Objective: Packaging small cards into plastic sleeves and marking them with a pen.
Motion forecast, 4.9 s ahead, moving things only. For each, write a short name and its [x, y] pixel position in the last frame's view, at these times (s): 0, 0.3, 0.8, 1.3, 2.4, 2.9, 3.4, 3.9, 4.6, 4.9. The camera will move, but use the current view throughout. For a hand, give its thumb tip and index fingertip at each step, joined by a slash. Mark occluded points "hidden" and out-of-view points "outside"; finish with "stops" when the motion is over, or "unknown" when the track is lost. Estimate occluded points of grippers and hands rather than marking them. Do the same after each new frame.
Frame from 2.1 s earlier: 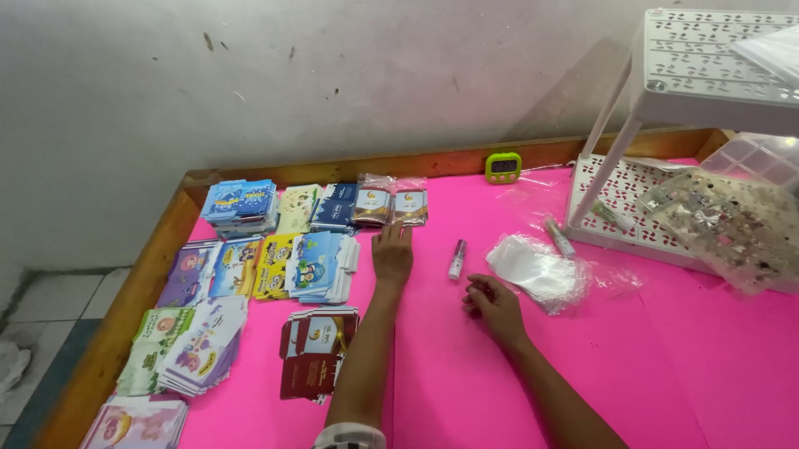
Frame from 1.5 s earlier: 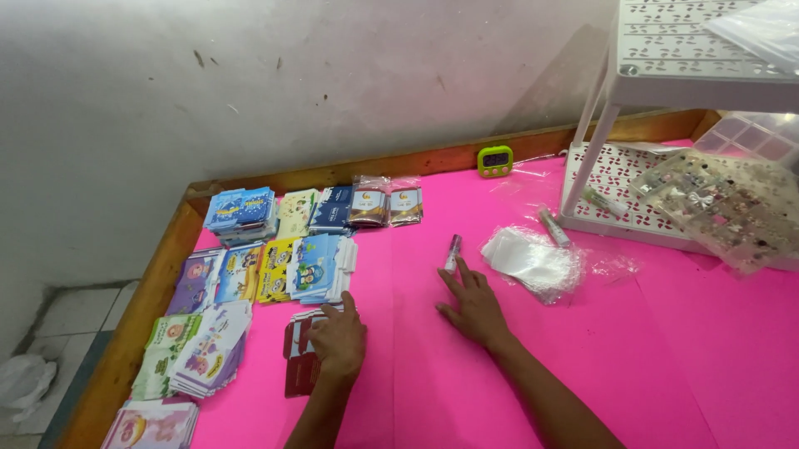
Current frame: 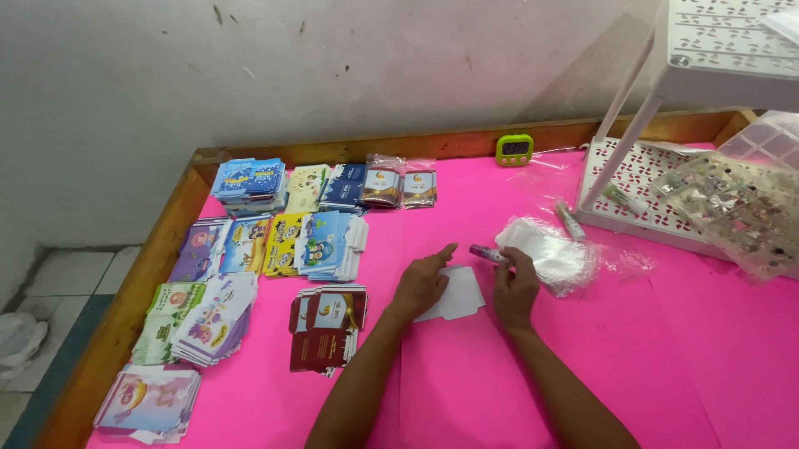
purple and white glue stick: [491, 254] [490, 257] [466, 265] [453, 268] [460, 268] [483, 264] [495, 255] [483, 260] [490, 283] [494, 293]
left hand: [443, 274]/[453, 245] [444, 288]/[439, 241] [455, 290]/[447, 244] [456, 291]/[448, 246] [453, 290]/[453, 258] [455, 291]/[456, 273] [455, 289]/[460, 279] stops
right hand: [505, 261]/[503, 252] [503, 260]/[510, 248] [481, 265]/[481, 251] [461, 272]/[457, 259] [460, 268]/[456, 248] [482, 263]/[482, 242] [489, 262]/[499, 239] [479, 267]/[483, 244] [485, 296]/[486, 278] [489, 308]/[488, 291]

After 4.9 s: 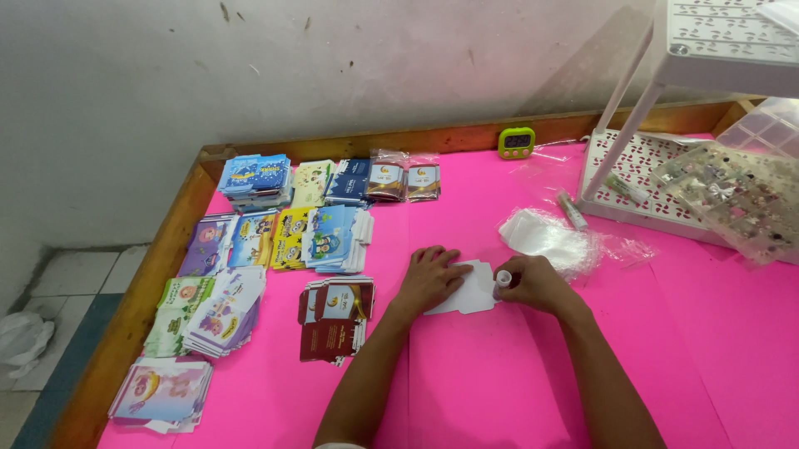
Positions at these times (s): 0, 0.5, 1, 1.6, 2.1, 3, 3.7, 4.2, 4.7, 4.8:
purple and white glue stick: [502, 283] [512, 271] [502, 241] stops
left hand: [460, 279]/[469, 270] [458, 279]/[461, 261] [459, 275]/[464, 270] [465, 281]/[476, 267] [468, 281]/[476, 268] [459, 274]/[472, 259] [457, 277]/[468, 271] [459, 276]/[468, 273] [453, 279]/[453, 275] [452, 281]/[452, 274]
right hand: [497, 297]/[496, 281] [520, 276]/[515, 261] [492, 255]/[500, 234] [499, 252]/[506, 229] [498, 270]/[499, 253] [484, 276]/[484, 259] [482, 279]/[473, 273] [486, 289]/[478, 279] [487, 290]/[472, 267] [483, 294]/[471, 269]

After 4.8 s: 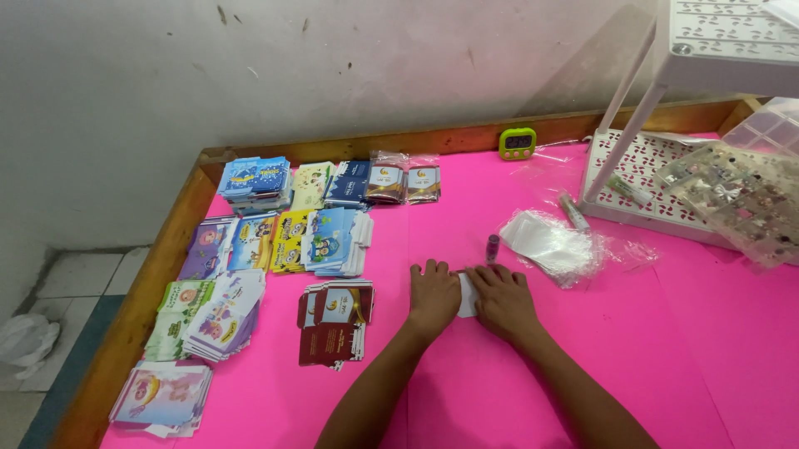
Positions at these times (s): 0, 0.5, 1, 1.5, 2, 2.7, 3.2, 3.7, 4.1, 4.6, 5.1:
maroon card envelope with white inside: [463, 293] [455, 293] [447, 294] [472, 293] [471, 292] [468, 290] [468, 291] [469, 278] [461, 272] [456, 274] [451, 267]
clear plastic sleeve: hidden hidden hidden hidden hidden hidden hidden hidden hidden [540, 250] [472, 276]
left hand: [449, 285]/[450, 278] [450, 292]/[448, 276] [424, 274]/[430, 256] [457, 264]/[449, 237] [458, 276]/[466, 252] [458, 280]/[461, 246] [462, 312]/[463, 264] [455, 275]/[430, 240] [456, 281]/[451, 252] [454, 285]/[462, 272] [461, 284]/[462, 271]
right hand: [481, 298]/[470, 272] [475, 298]/[461, 273] [472, 300]/[455, 276] [492, 286]/[482, 261] [480, 286]/[476, 276] [473, 293]/[471, 283] [473, 294]/[471, 282] [480, 282]/[486, 271] [504, 266]/[494, 258] [538, 253]/[539, 252] [472, 271]/[470, 272]

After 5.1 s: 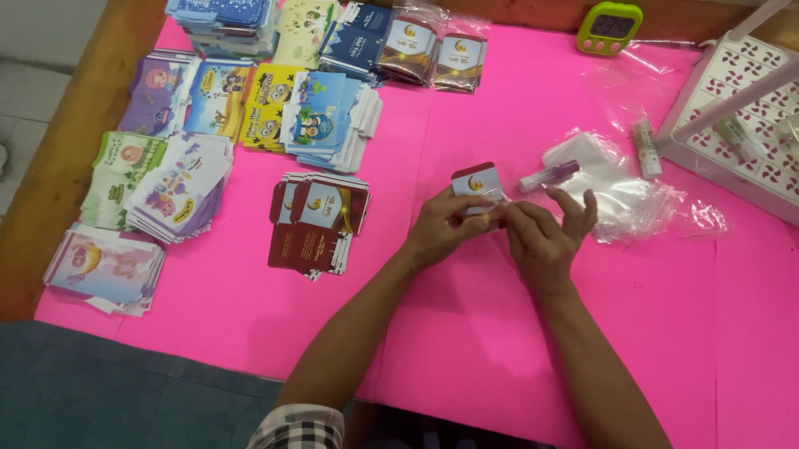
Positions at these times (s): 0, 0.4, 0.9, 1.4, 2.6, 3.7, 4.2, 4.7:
maroon card envelope with white inside: [478, 193] [468, 191] [462, 174] [474, 179] [463, 202] [459, 215] stops
clear plastic sleeve: [502, 212] [499, 213] [499, 230] [481, 248] [495, 249] [490, 254] [496, 246] [495, 241]
left hand: [486, 218]/[490, 201] [468, 199]/[473, 194] [448, 188]/[464, 168] [478, 211]/[473, 175] [460, 196]/[447, 168] [455, 200]/[451, 174] [459, 209]/[453, 159] [457, 210]/[455, 163]
right hand: [504, 205]/[502, 207] [557, 209]/[532, 233] [533, 209]/[531, 211] [489, 230]/[488, 212] [496, 220]/[496, 206] [488, 229]/[492, 206] [494, 226]/[491, 209] [492, 221]/[489, 214]

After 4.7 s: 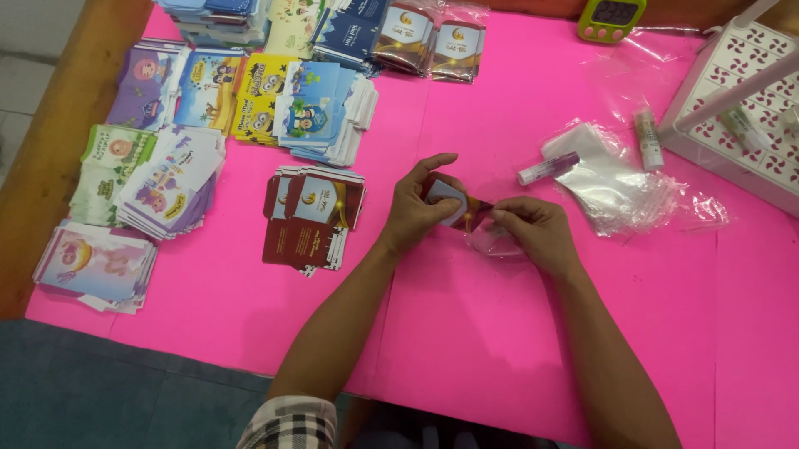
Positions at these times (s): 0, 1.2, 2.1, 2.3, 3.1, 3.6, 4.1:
maroon card envelope with white inside: [456, 203] [471, 197] [489, 217] [495, 231] [496, 231] [481, 226] [491, 186]
clear plastic sleeve: [494, 236] [500, 244] [495, 235] [495, 231] [493, 224] [479, 215] [491, 177]
left hand: [456, 205]/[454, 156] [455, 188]/[460, 164] [466, 187]/[476, 180] [486, 214]/[487, 197] [483, 208]/[484, 195] [464, 202]/[459, 158] [465, 200]/[452, 146]
right hand: [491, 215]/[489, 208] [502, 208]/[500, 203] [495, 231]/[494, 196] [486, 232]/[487, 193] [488, 236]/[489, 193] [485, 223]/[479, 200] [510, 195]/[509, 185]

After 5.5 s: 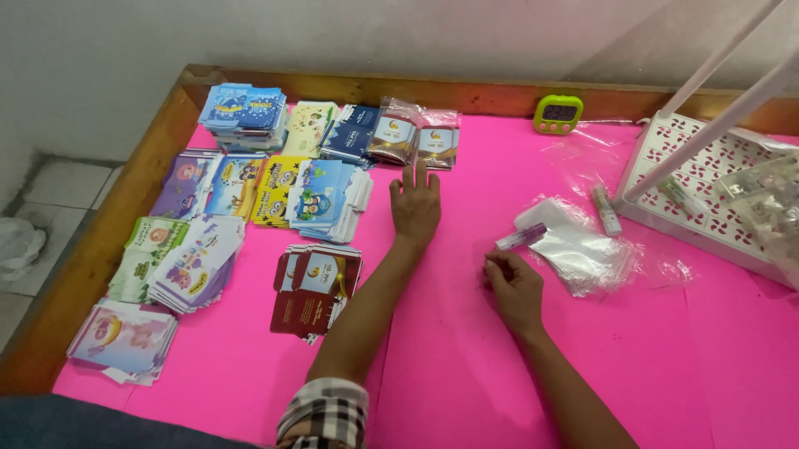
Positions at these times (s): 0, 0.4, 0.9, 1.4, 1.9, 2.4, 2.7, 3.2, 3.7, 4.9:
purple and white glue stick: [521, 237] [521, 237] [527, 242] [521, 242] [513, 252] [489, 262] [474, 265] [463, 261] [479, 259] [511, 255]
maroon card envelope with white inside: [313, 293] [313, 293] [334, 304] [451, 311] [466, 296] [458, 301] [454, 303] [450, 304] [454, 301] [479, 296]
left hand: [428, 184]/[430, 179] [381, 283]/[370, 246] [377, 290]/[382, 276] [434, 268]/[451, 232] [458, 261]/[479, 239] [450, 283]/[456, 225] [450, 283]/[458, 227] [448, 283]/[461, 233] [448, 281]/[464, 252] [462, 281]/[481, 275]
right hand: [486, 265]/[484, 260] [511, 269]/[504, 242] [507, 266]/[501, 252] [515, 257]/[511, 247] [518, 258]/[536, 243] [494, 268]/[506, 252] [478, 272]/[483, 254] [469, 267]/[465, 246] [484, 266]/[478, 244] [506, 267]/[516, 239]

